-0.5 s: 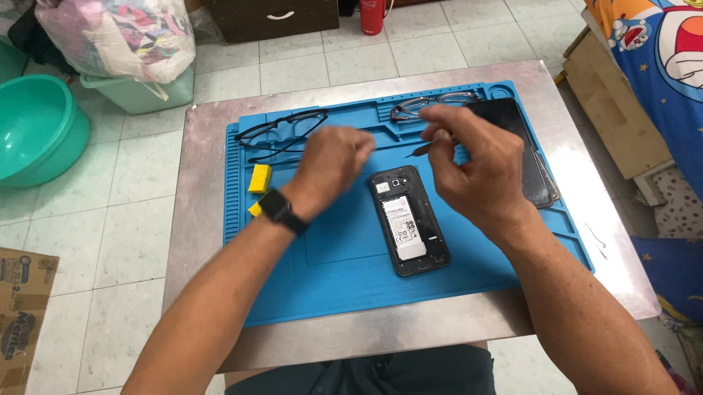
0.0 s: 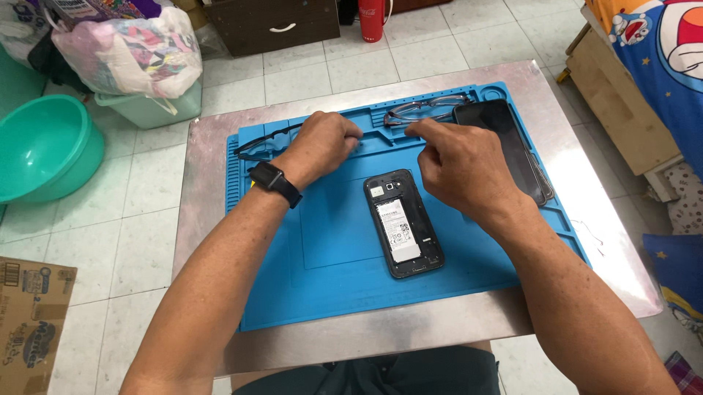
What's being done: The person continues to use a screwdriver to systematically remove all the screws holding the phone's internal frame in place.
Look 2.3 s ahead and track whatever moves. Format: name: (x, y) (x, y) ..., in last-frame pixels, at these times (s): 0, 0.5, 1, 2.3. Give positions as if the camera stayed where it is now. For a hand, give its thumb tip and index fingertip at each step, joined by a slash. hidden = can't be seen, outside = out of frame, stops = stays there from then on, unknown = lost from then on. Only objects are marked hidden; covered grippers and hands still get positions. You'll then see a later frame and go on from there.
left hand: (352, 145)/(361, 137) (349, 177)/(346, 186) (341, 197)/(347, 202) (380, 224)/(359, 187)
right hand: (432, 140)/(409, 134) (434, 148)/(414, 126) (425, 157)/(404, 124) (441, 176)/(424, 172)

